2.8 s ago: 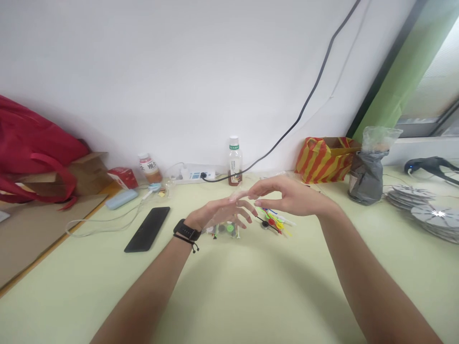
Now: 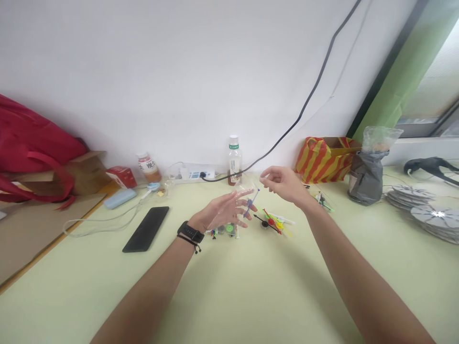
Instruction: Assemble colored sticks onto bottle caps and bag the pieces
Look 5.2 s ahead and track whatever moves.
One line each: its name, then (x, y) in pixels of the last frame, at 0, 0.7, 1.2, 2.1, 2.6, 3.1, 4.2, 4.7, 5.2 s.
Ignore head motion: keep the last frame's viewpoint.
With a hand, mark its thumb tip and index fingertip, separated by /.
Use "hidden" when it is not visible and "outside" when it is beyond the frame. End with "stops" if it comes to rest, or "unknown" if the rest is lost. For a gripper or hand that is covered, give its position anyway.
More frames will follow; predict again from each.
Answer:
clear plastic zip bag: (233, 208) (234, 206) (233, 211) (234, 211) (246, 211) (241, 203) (239, 208) (240, 209) (244, 205)
blue cap with stick: (250, 204) (238, 220) (239, 223) (241, 224) (255, 217) (244, 218) (241, 219) (245, 219) (248, 211)
red cap with stick: (270, 222) (269, 219) (271, 178) (253, 195) (255, 209) (248, 211) (246, 213) (250, 210) (254, 204)
green cap with stick: (270, 216) (270, 216) (270, 216) (270, 216) (270, 216) (269, 215) (266, 180) (250, 192) (246, 206)
left hand: (237, 190)/(255, 191) (237, 191)/(254, 194) (239, 194)/(256, 197) (239, 199)/(258, 198) (246, 203)/(259, 198) (250, 219)/(253, 206) (246, 211)/(252, 209) (249, 210)/(256, 207) (248, 205)/(255, 197)
right hand: (262, 182)/(263, 182) (269, 207)/(269, 210) (285, 171)/(283, 171) (254, 186)/(255, 201) (256, 190)/(257, 195) (262, 207)/(262, 205) (269, 170)/(271, 174) (262, 184)/(259, 185) (263, 183)/(261, 189)

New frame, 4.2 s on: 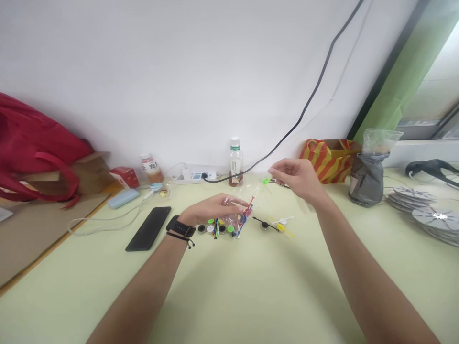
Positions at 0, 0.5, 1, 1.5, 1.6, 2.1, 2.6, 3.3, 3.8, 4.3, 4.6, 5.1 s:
clear plastic zip bag: (240, 208) (241, 209) (245, 205) (251, 205) (251, 205) (250, 205) (255, 209) (244, 198) (244, 204) (245, 207) (245, 205) (248, 204)
blue cap with stick: (242, 219) (246, 218) (249, 211) (256, 213) (256, 215) (254, 216) (263, 225) hidden hidden hidden hidden hidden
red cap with stick: (247, 212) (251, 210) (252, 204) (251, 207) (251, 207) (249, 210) (258, 223) (247, 204) hidden hidden hidden (252, 207)
green cap with stick: (266, 181) (251, 192) (246, 206) (249, 212) (249, 213) (244, 209) (248, 215) (240, 200) (240, 206) (243, 210) stops
left hand: (247, 211)/(252, 209) (250, 209)/(256, 208) (249, 205)/(256, 198) (247, 209)/(250, 189) (247, 210)/(250, 189) (249, 214)/(254, 194) (235, 186)/(244, 180) (251, 212)/(252, 196) (256, 222)/(255, 212) (258, 226)/(257, 215) (258, 226)/(256, 214) (259, 218)/(256, 207)
right hand: (270, 171)/(271, 175) (263, 185)/(259, 186) (264, 183)/(262, 189) (260, 192)/(257, 196) (260, 191)/(256, 195) (256, 188)/(254, 191) (253, 189)/(252, 192) (256, 181)/(254, 183) (256, 187)/(255, 193) (257, 179)/(250, 201) (257, 179)/(251, 201) (255, 181)/(257, 196)

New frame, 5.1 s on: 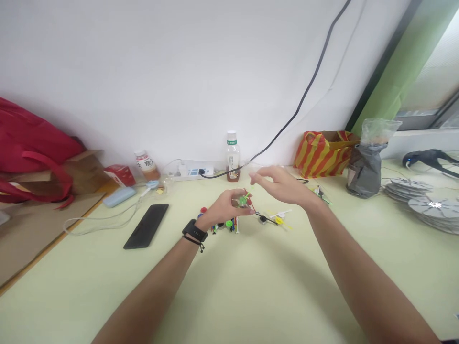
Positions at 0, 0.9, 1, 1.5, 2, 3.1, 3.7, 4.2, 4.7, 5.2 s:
green cap with stick: (242, 202) (246, 205) (240, 196) (235, 196) (242, 202) stops
black cap with stick: (263, 218) (263, 218) (263, 218) (264, 216) (270, 157) (257, 173) (261, 184) (257, 200) stops
yellow cap with stick: (278, 220) (278, 220) (278, 220) (278, 220) (278, 220) (278, 220) (278, 220) (278, 220) (278, 220) (278, 173)
white cap with stick: (281, 214) (281, 214) (281, 214) (281, 214) (281, 214) (281, 214) (281, 214) (281, 214) (282, 213) (284, 170)
left hand: (257, 213)/(254, 202) (256, 210)/(256, 203) (252, 204)/(251, 196) (245, 208)/(243, 197) (253, 211)/(248, 203) (257, 211)/(253, 204) (256, 210)/(252, 204) (255, 209)/(252, 202) (253, 210)/(247, 198) (253, 213)/(249, 202)
right hand: (251, 175)/(254, 191) (256, 173)/(256, 175) (271, 160)/(266, 161) (262, 215)/(258, 213) (279, 153)/(280, 155) (266, 168)/(267, 169) (269, 180)/(263, 181) (276, 169)/(265, 168) (275, 217)/(270, 213) (286, 166)/(288, 165)

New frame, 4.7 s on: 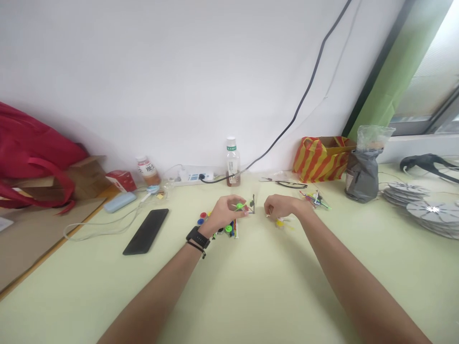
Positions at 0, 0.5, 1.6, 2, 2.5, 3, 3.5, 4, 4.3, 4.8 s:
clear plastic zip bag: (244, 206) (245, 209) (250, 205) (250, 208) (251, 245) (251, 242) (249, 239) (247, 241) stops
green cap with stick: (240, 205) (241, 207) (244, 207) (244, 215) (245, 228) (246, 245) (244, 243) (241, 248) hidden hidden
black cap with stick: (252, 204) (252, 205) (258, 204) (258, 211) (261, 250) (260, 247) (258, 243) hidden hidden hidden
yellow cap with stick: (279, 223) (275, 179) (243, 204) (243, 205) (244, 244) (244, 244) (243, 243) (239, 249) hidden hidden
white cap with stick: (280, 218) (280, 176) (257, 196) (249, 203) (254, 243) (255, 234) (238, 246) (238, 243) hidden hidden
left hand: (252, 214)/(246, 203) (253, 218)/(248, 207) (257, 213)/(253, 206) (258, 212)/(255, 201) (263, 253)/(258, 241) (260, 253)/(258, 241) (259, 249)/(253, 238) (258, 250)/(251, 236) (256, 245)/(252, 231) (254, 246)/(252, 226)
right hand: (274, 221)/(269, 218) (284, 171)/(286, 170) (253, 183)/(255, 190) (254, 193)/(255, 197) (268, 233)/(265, 239) (268, 219)/(268, 218) (243, 211)/(251, 216) (239, 218)/(251, 224) (233, 221)/(259, 237) (233, 229)/(262, 248)

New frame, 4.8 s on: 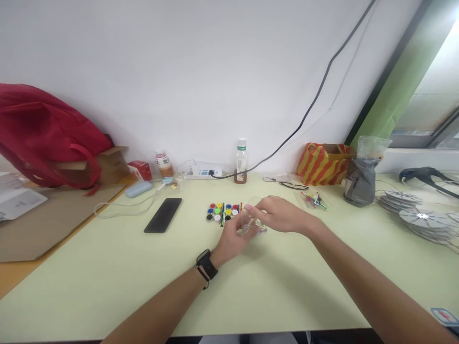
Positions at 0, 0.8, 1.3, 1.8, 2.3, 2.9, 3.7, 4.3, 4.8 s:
clear plastic zip bag: (253, 226) (254, 228) (253, 227) (255, 233) (250, 236) (251, 234) stops
blue cap with stick: hidden hidden (253, 240) (255, 248) (248, 251) (249, 250) (248, 250) (251, 251) (250, 246)
red cap with stick: hidden hidden (258, 237) (261, 244) (255, 247) (256, 246) (255, 245) (257, 246) (256, 242)
green cap with stick: hidden (252, 234) (251, 235) (254, 242) (247, 243) (249, 242) (248, 241) (251, 243) (250, 238)
black cap with stick: hidden (263, 227) (265, 233) (267, 240) (261, 245) (262, 244) (261, 242) (263, 242) (262, 239)
yellow cap with stick: hidden (251, 232) (250, 231) (251, 239) (245, 240) (247, 238) (246, 237) (247, 238) (247, 235)
white cap with stick: hidden hidden (251, 222) (254, 230) (249, 232) (251, 231) stops
left hand: (259, 228)/(258, 214) (255, 223)/(258, 224) (249, 215)/(253, 214) (250, 216)/(254, 217) (245, 215)/(244, 212) (243, 214)/(244, 208) (244, 214)/(243, 207) (244, 216)/(242, 212) (242, 214)/(243, 211)
right hand: (244, 210)/(266, 228) (256, 205)/(262, 212) (257, 222)/(257, 218) (266, 225)/(264, 226) (266, 215)/(261, 211) (268, 207)/(260, 208) (263, 215)/(261, 212) stops

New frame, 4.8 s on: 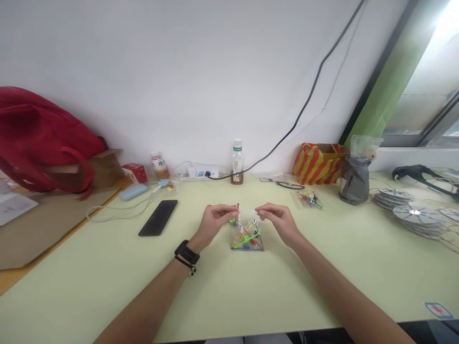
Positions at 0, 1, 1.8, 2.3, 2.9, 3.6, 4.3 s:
clear plastic zip bag: (247, 232) (247, 234) (247, 231) (248, 231) (249, 235) (247, 239) (249, 250)
blue cap with stick: (246, 247) (246, 248) (247, 243) (247, 244) (249, 245) (246, 251) (247, 263)
red cap with stick: (252, 243) (251, 244) (252, 238) (253, 239) (255, 241) (252, 245) (254, 258)
green cap with stick: (246, 239) (245, 239) (247, 236) (247, 236) (248, 237) (245, 242) (248, 254)
black cap with stick: (258, 239) (257, 239) (258, 233) (259, 234) (260, 236) (258, 240) (261, 254)
yellow cap with stick: (243, 235) (243, 235) (243, 232) (243, 232) (242, 235) (241, 239) (242, 251)
white cap with stick: (248, 229) (248, 229) (248, 226) (248, 227) (248, 229) (247, 234) (245, 244)
left hand: (238, 214)/(239, 212) (240, 217)/(240, 210) (240, 217)/(240, 214) (242, 217)/(242, 215) (244, 219)/(245, 216) (247, 226)/(248, 226) (249, 229)/(250, 234)
right hand: (260, 213)/(256, 213) (260, 216)/(256, 213) (261, 216)/(257, 211) (257, 217)/(256, 215) (259, 219)/(254, 219) (255, 224)/(251, 224) (252, 230)/(254, 235)

